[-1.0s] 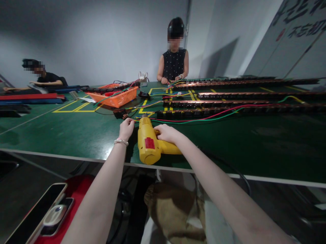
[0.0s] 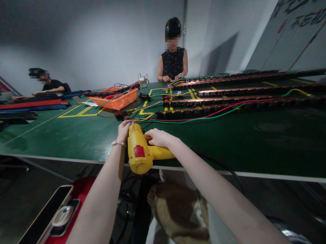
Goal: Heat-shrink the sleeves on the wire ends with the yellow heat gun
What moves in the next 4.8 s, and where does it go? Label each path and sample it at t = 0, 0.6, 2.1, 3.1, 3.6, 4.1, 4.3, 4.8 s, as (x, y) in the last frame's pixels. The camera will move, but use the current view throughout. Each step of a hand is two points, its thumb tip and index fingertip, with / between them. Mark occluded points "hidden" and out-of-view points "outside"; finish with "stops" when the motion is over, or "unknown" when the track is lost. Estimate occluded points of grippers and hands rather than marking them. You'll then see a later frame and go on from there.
yellow heat gun: (140, 151) (157, 138) (140, 150) (150, 144) (159, 135) (149, 144) (139, 148) (133, 148)
right hand: (149, 143)/(145, 141) (163, 134)/(158, 132) (150, 143)/(145, 141) (159, 138)/(155, 137) (166, 132)/(163, 131) (157, 138)/(152, 136) (149, 140)/(145, 139) (146, 141)/(142, 139)

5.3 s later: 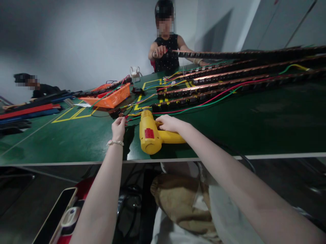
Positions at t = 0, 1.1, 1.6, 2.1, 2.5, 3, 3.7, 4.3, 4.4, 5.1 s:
yellow heat gun: (150, 134) (152, 137) (137, 144) (146, 141) (153, 129) (155, 130) (147, 140) (140, 144) (140, 145) (150, 136)
right hand: (159, 129)/(155, 127) (159, 131)/(155, 130) (146, 136)/(143, 135) (154, 133)/(150, 132) (157, 126)/(157, 124) (161, 126)/(157, 125) (153, 134)/(149, 132) (148, 136)/(146, 135) (148, 136)/(146, 135) (156, 130)/(154, 130)

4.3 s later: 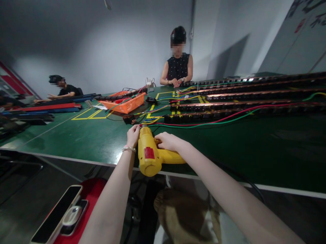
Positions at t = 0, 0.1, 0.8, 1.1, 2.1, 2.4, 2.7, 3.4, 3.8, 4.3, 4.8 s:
yellow heat gun: (149, 153) (149, 153) (160, 146) (167, 139) (149, 154) (149, 154) (156, 151) (166, 140) (163, 149) (163, 154) (163, 154)
left hand: (140, 126)/(142, 127) (140, 126)/(142, 128) (140, 127)/(142, 127) (141, 128)/(143, 128) (137, 124)/(142, 128) (140, 127)/(142, 127) (140, 128)/(142, 127) (140, 128)/(143, 129) (143, 126)/(143, 132) (143, 127)/(147, 122) (144, 127)/(147, 126)
right hand: (159, 146)/(156, 145) (159, 146)/(156, 145) (167, 141)/(164, 141) (174, 136)/(171, 135) (158, 146)/(155, 145) (158, 147)/(155, 145) (164, 145)/(161, 144) (175, 137)/(169, 135) (171, 143)/(166, 142) (168, 147)/(164, 146) (169, 147)/(163, 145)

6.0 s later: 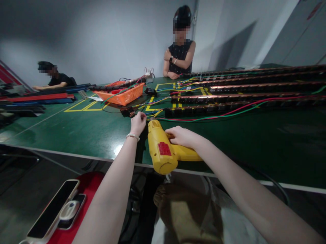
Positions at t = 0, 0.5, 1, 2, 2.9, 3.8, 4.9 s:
yellow heat gun: (162, 149) (161, 149) (155, 143) (169, 137) (155, 146) (154, 145) (160, 146)
left hand: (145, 117)/(146, 117) (144, 113)/(146, 114) (139, 115)/(143, 114) stops
right hand: (170, 141)/(165, 139) (169, 139)/(166, 138) (163, 135)/(161, 135) (175, 132)/(170, 130) (163, 137)/(159, 135) (161, 138)/(158, 136) (168, 139)/(163, 138)

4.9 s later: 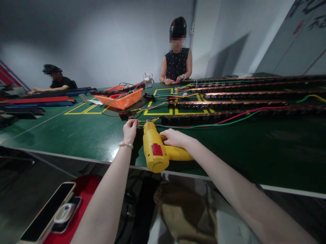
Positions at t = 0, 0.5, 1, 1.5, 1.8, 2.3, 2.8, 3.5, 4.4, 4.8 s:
yellow heat gun: (156, 149) (168, 145) (153, 149) (147, 149) (149, 146) (160, 141) (159, 142) (142, 147) (162, 142) (160, 144)
right hand: (164, 143)/(160, 141) (175, 141)/(169, 139) (161, 142)/(157, 140) (156, 143)/(153, 141) (159, 141)/(156, 138) (168, 137)/(165, 136) (165, 138)/(162, 136) (153, 141)/(150, 139) (170, 139)/(166, 137) (167, 139)/(163, 136)

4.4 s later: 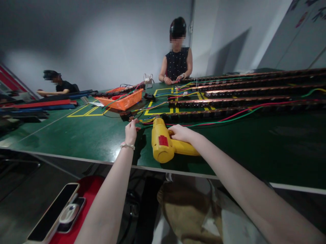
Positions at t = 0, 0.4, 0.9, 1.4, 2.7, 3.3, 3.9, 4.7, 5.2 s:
yellow heat gun: (163, 142) (161, 143) (144, 148) (148, 148) (166, 143) (151, 147) (152, 149) (160, 145) (145, 150)
right hand: (171, 138)/(167, 136) (168, 138)/(164, 135) (154, 140)/(152, 139) (157, 141)/(155, 139) (173, 138)/(169, 136) (161, 140)/(157, 138) (162, 142)/(158, 140) (169, 139)/(165, 136) (155, 142)/(152, 140)

